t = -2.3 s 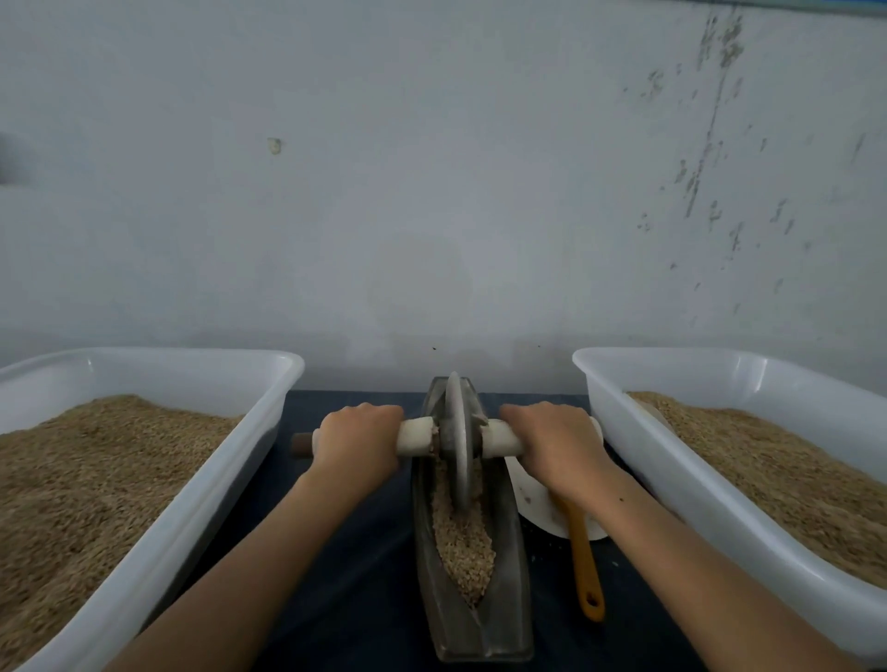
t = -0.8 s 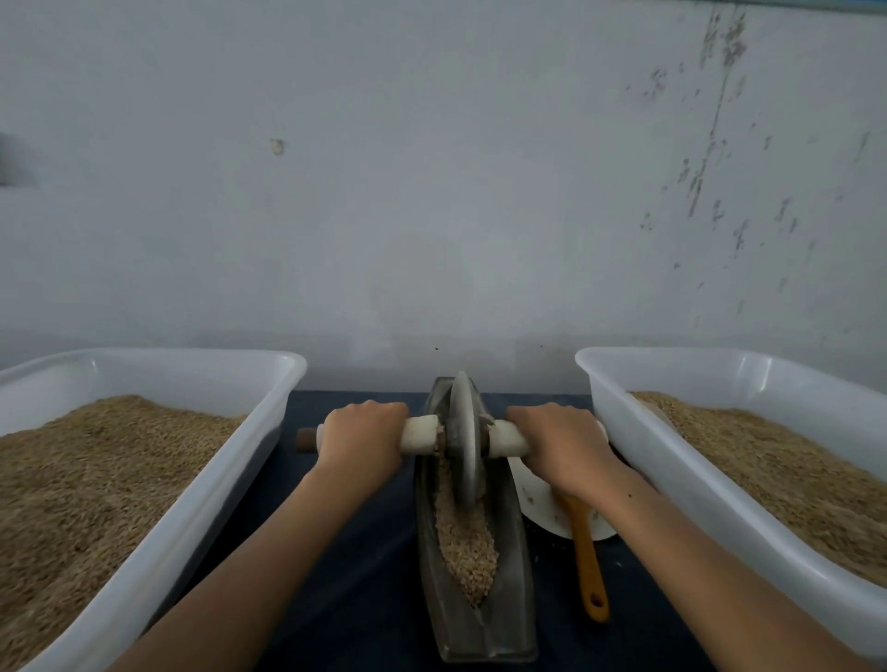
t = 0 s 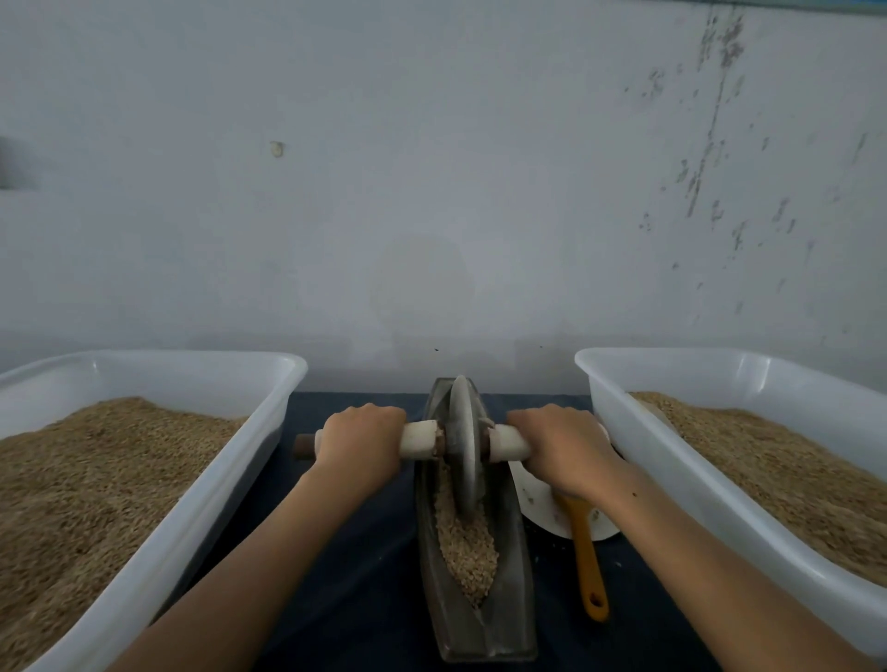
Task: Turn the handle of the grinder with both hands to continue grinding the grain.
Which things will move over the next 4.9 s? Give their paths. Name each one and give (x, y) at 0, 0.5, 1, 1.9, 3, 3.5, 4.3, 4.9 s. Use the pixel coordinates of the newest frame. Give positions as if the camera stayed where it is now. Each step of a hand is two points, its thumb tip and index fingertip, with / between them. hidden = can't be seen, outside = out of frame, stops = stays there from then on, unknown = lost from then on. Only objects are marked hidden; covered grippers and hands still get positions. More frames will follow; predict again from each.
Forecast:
metal grinding wheel with white handles: (466, 442) (468, 457) (470, 458) (469, 460) (466, 442) (466, 442) (463, 438) (466, 450)
left hand: (397, 442)/(396, 426) (394, 474)/(392, 442) (394, 476)/(392, 443) (396, 479)/(393, 446) (400, 447)/(399, 428) (401, 445)/(400, 428) (403, 436)/(402, 422) (399, 459)/(399, 433)
right hand: (518, 447)/(509, 440) (531, 483)/(513, 462) (534, 488)/(512, 465) (531, 487)/(511, 468) (521, 448)/(510, 442) (522, 452)/(511, 445) (517, 437)/(511, 434) (525, 461)/(514, 455)

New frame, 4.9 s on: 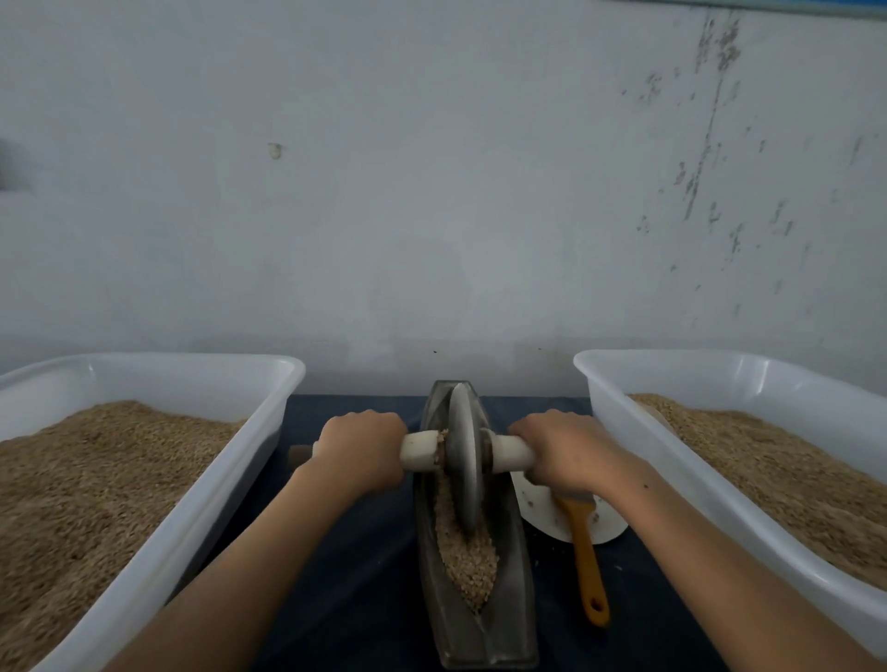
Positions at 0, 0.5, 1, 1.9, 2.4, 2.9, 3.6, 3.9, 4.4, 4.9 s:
left hand: (398, 462)/(397, 436) (394, 493)/(392, 458) (398, 459)/(398, 434) (391, 490)/(392, 456) (393, 449)/(394, 432) (394, 456)/(388, 433) (395, 449)/(392, 430) (388, 483)/(385, 452) (397, 431)/(392, 417) (383, 470)/(384, 443)
right hand: (524, 464)/(513, 458) (535, 499)/(514, 471) (518, 453)/(508, 447) (532, 498)/(514, 470) (517, 444)/(508, 437) (521, 448)/(510, 446) (524, 459)/(512, 452) (530, 474)/(512, 457) (519, 448)/(511, 441) (533, 476)/(515, 455)

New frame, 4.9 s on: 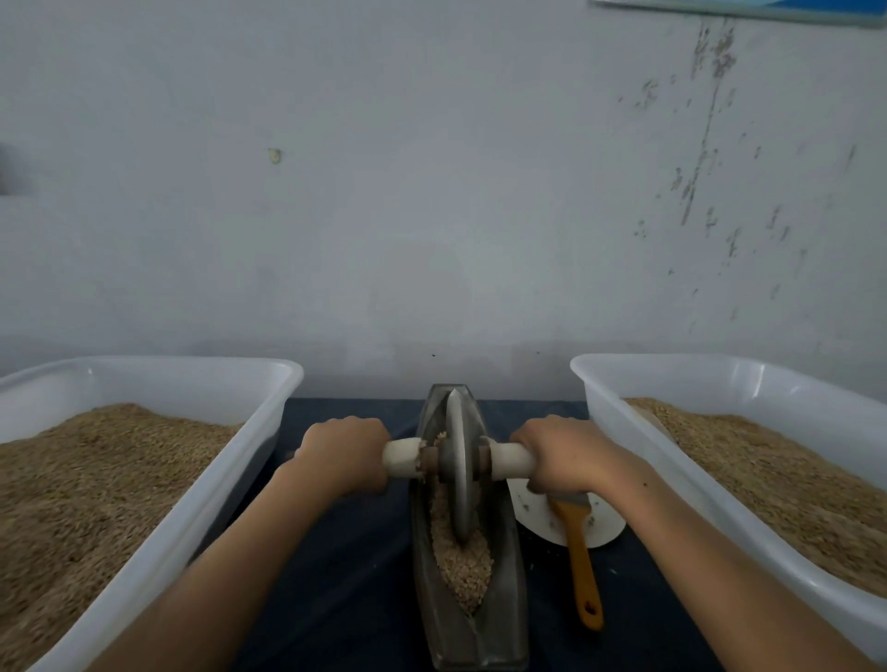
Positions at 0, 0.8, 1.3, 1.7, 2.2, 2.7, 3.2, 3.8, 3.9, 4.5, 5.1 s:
left hand: (380, 473)/(381, 447) (380, 462)/(379, 441) (373, 496)/(373, 463) (385, 445)/(384, 428) (381, 469)/(378, 443) (371, 501)/(368, 471) (382, 449)/(382, 432) (386, 441)/(386, 426) (385, 443)/(385, 427) (384, 442)/(385, 430) (378, 474)/(377, 447)
right hand: (529, 480)/(511, 459) (525, 460)/(510, 451) (537, 500)/(515, 468) (522, 457)/(508, 446) (526, 467)/(511, 454) (531, 498)/(517, 469) (515, 457)/(509, 446) (519, 450)/(510, 447) (517, 453)/(510, 448) (518, 451)/(510, 446) (526, 477)/(512, 461)

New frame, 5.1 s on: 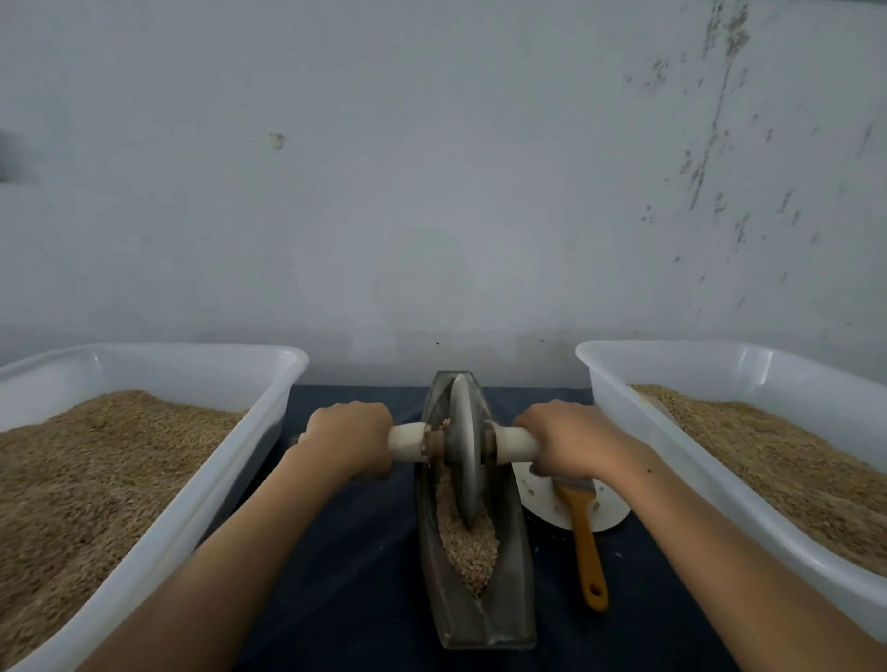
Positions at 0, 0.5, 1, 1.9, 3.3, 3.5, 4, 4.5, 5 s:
left hand: (383, 459)/(382, 433) (381, 477)/(379, 447) (388, 427)/(389, 413) (379, 453)/(378, 428) (378, 456)/(377, 430) (373, 485)/(366, 471) (380, 452)/(376, 426) (382, 435)/(382, 418) (388, 456)/(383, 430)
right hand: (531, 463)/(517, 447) (536, 478)/(518, 455) (523, 436)/(515, 432) (531, 463)/(515, 446) (528, 461)/(513, 445) (534, 482)/(515, 458) (528, 461)/(511, 443) (518, 422)/(506, 416) (531, 479)/(510, 458)

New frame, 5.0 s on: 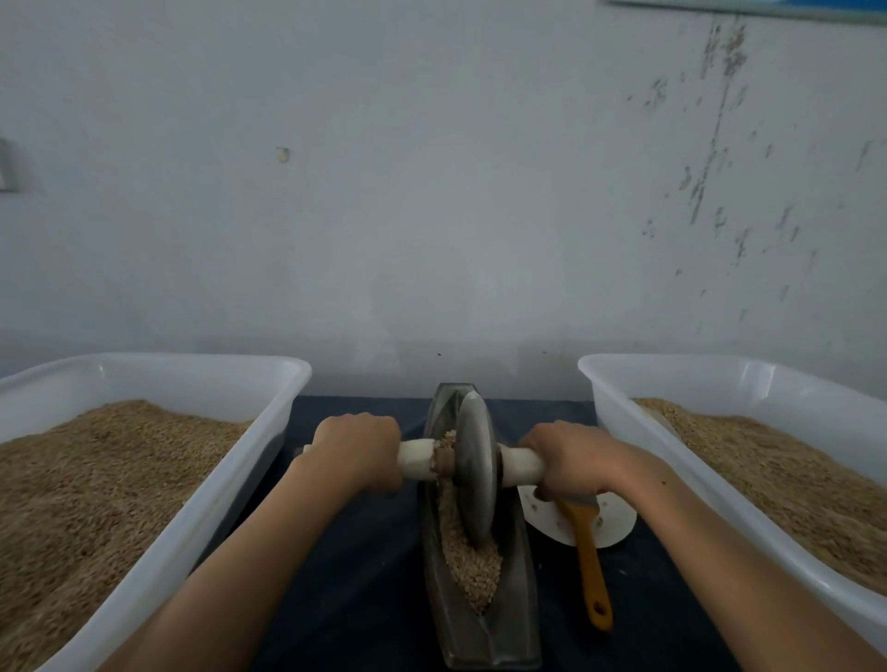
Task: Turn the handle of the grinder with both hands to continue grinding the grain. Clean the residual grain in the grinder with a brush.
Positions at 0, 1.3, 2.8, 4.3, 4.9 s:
metal grinding wheel with white handles: (474, 463) (462, 462) (424, 405) (416, 402) (424, 411)
orange-handled brush: (585, 540) (585, 540) (550, 427) (496, 471) (512, 476)
left hand: (389, 469)/(385, 442) (415, 483)/(402, 446) (398, 459)/(379, 451) (393, 454)/(372, 440) (401, 460)/(381, 454)
right hand: (534, 493)/(513, 471) (548, 488)/(528, 464) (550, 381)/(548, 405) (472, 433)/(482, 449) (500, 429)/(506, 449)

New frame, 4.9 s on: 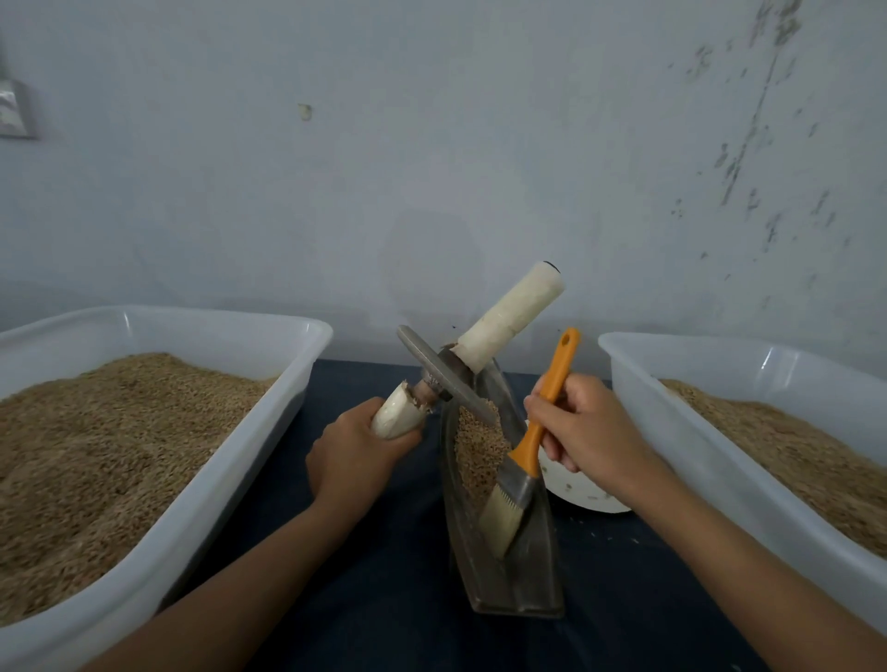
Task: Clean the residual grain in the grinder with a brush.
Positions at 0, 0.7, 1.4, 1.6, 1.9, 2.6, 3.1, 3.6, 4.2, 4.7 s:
metal grinding wheel with white handles: (446, 376) (439, 366) (431, 358) (438, 364) (437, 366) (433, 359) (426, 355) (430, 358) (436, 364) (438, 366)
orange-handled brush: (531, 443) (527, 439) (493, 356) (501, 377) (518, 367) (510, 368) (515, 375) (597, 366) (619, 363) (608, 503)
left hand: (422, 422)/(402, 416) (417, 414)/(398, 410) (411, 409)/(394, 410) (415, 414)/(397, 407) (413, 412)/(395, 408) (411, 411)/(393, 404) (409, 406)/(391, 409) (410, 410)/(394, 406) stops
right hand: (524, 396)/(529, 415) (519, 394)/(530, 420) (494, 339)/(499, 359) (493, 361)/(499, 384) (511, 341)/(519, 363) (501, 344)/(505, 361) (506, 358)/(507, 375) (605, 337)/(594, 368) (628, 342)/(613, 370) (635, 553)/(591, 505)

